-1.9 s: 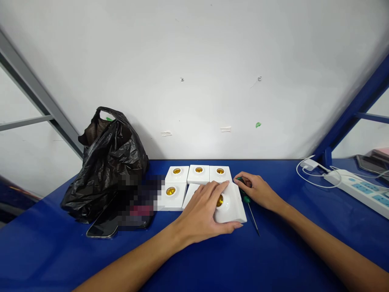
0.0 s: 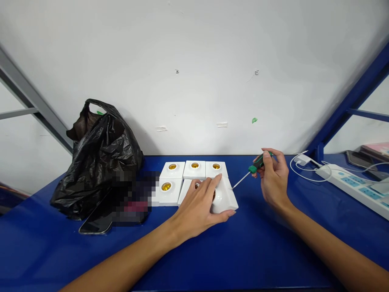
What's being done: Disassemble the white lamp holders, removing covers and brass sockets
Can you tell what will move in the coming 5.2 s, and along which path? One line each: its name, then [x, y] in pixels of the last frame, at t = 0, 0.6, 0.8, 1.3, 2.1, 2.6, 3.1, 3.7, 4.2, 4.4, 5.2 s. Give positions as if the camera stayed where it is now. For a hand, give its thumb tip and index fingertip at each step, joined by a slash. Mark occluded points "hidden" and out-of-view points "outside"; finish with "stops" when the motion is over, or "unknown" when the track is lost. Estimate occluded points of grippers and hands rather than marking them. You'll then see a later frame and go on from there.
green-handled screwdriver: [251, 171] [247, 171] [249, 172] [252, 171] [251, 173] [254, 175] [252, 185] [254, 201] stops
right hand: [264, 152]/[262, 152] [258, 153]/[259, 157] [259, 152]/[259, 156] [262, 151]/[263, 154] [250, 162]/[263, 153] [245, 172]/[258, 149] [241, 171]/[242, 167] [237, 193]/[227, 168] [236, 217]/[218, 174] [239, 217]/[219, 174] [240, 219]/[220, 175]

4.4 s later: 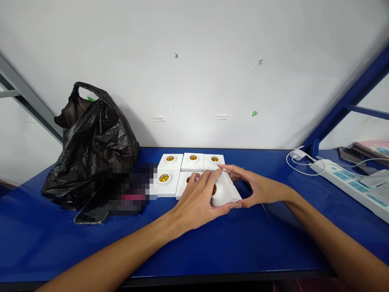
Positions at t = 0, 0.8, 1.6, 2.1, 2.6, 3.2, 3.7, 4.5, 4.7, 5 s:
green-handled screwdriver: [252, 190] [252, 190] [252, 190] [252, 190] [252, 190] [252, 190] [252, 190] [261, 182] [250, 188] [244, 194]
white lamp holder cover: [224, 189] [226, 191] [218, 181] [222, 156] [235, 152] [237, 149] stops
white lamp holder cover: [215, 161] [215, 161] [215, 161] [215, 161] [215, 161] [215, 161] [221, 162] [227, 164] [229, 170] [226, 176]
base plate with brass socket: hidden [242, 197] [232, 203] [233, 199] stops
left hand: [233, 205]/[224, 170] [233, 202]/[220, 167] [227, 201]/[216, 156] [222, 188]/[206, 151] [231, 214]/[228, 192] [230, 210]/[229, 190] [217, 172]/[220, 157] [226, 169]/[224, 147] [230, 173]/[224, 154] [237, 199]/[225, 159]
right hand: [235, 208]/[218, 166] [237, 210]/[219, 166] [230, 204]/[221, 175] [230, 170]/[233, 168] [241, 161]/[241, 159] [242, 157]/[238, 152] [244, 154]/[243, 147] [239, 167]/[230, 159] [235, 170]/[226, 151] [233, 172]/[221, 161]

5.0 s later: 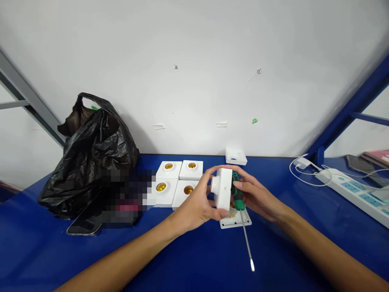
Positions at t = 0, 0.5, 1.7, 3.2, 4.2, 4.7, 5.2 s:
green-handled screwdriver: [241, 210] [238, 188] [247, 167] [256, 208] stops
white lamp holder cover: [222, 190] [210, 180] [212, 182] [216, 187] [205, 173] [205, 172] [212, 168]
left hand: [235, 214]/[224, 169] [224, 199]/[208, 167] [223, 196]/[207, 166] [230, 207]/[216, 175] [211, 176]/[203, 160] [209, 174]/[202, 160] [217, 185]/[203, 155]
right hand: [232, 183]/[220, 170] [236, 167]/[230, 163] [254, 159]/[258, 155] [229, 206]/[220, 168] [229, 191]/[223, 172] [230, 185]/[224, 175] [220, 183]/[220, 185]

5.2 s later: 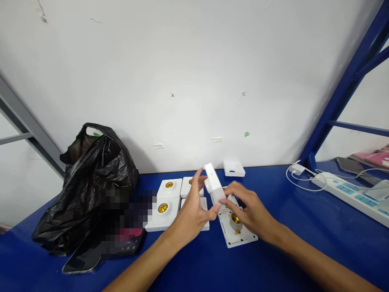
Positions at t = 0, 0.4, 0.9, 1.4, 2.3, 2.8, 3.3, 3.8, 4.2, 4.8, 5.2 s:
green-handled screwdriver: [259, 221] [259, 221] [259, 221] [259, 221] [236, 188] [237, 210] [231, 232] [242, 222] [241, 225] [240, 184] [242, 181]
white lamp holder cover: [213, 184] [214, 172] stops
white lamp holder cover: [204, 221] [204, 221] [204, 221] [204, 218] [208, 215] [193, 211] [192, 216] [206, 202] [207, 214] [212, 215] [208, 215]
left hand: [219, 200]/[203, 171] [211, 199]/[211, 200] [215, 230]/[209, 203] [220, 225]/[215, 202] [227, 227]/[215, 191] [203, 192]/[205, 191] [199, 188]/[210, 198] [225, 217]/[210, 188] [221, 225]/[214, 190] [228, 230]/[214, 197] [227, 227]/[214, 198]
right hand: [222, 197]/[222, 200] [219, 177]/[217, 180] [229, 178]/[223, 176] [237, 196]/[232, 187] [243, 170]/[243, 167] [232, 188]/[231, 182] [220, 225]/[217, 209] [225, 195]/[231, 199] [223, 198]/[224, 201] [246, 169]/[243, 168] [252, 168]/[249, 161]

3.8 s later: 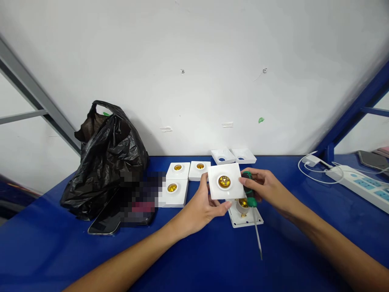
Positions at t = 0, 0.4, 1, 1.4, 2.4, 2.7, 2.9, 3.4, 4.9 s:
green-handled screwdriver: [252, 205] [250, 208] [250, 169] [252, 167] [255, 171] [252, 172] [255, 172] [255, 177] [269, 228]
white lamp holder cover: [226, 182] [225, 194] [228, 195] [224, 195] [210, 199] [209, 201] [208, 202] [211, 202] [224, 199]
left hand: [233, 200]/[218, 172] [228, 206]/[223, 174] [234, 212]/[221, 181] [234, 209]/[222, 182] [233, 215]/[220, 177] [234, 217]/[223, 180] [234, 218]/[223, 180] [233, 218]/[226, 183] [236, 215]/[228, 182]
right hand: [235, 180]/[239, 184] [232, 182]/[231, 185] [258, 156]/[253, 155] [264, 155]/[261, 148] [256, 163]/[266, 154] [253, 162]/[260, 157] [254, 164]/[265, 156] [250, 172]/[263, 159] [242, 215]/[223, 178]

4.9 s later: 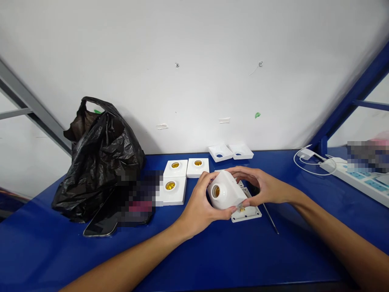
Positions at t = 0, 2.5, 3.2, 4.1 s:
white lamp holder cover: [226, 191] hidden [210, 174] [196, 153]
right hand: [241, 209]/[222, 173] [223, 190]/[218, 183] [223, 188]/[218, 183] [199, 157]/[196, 160]

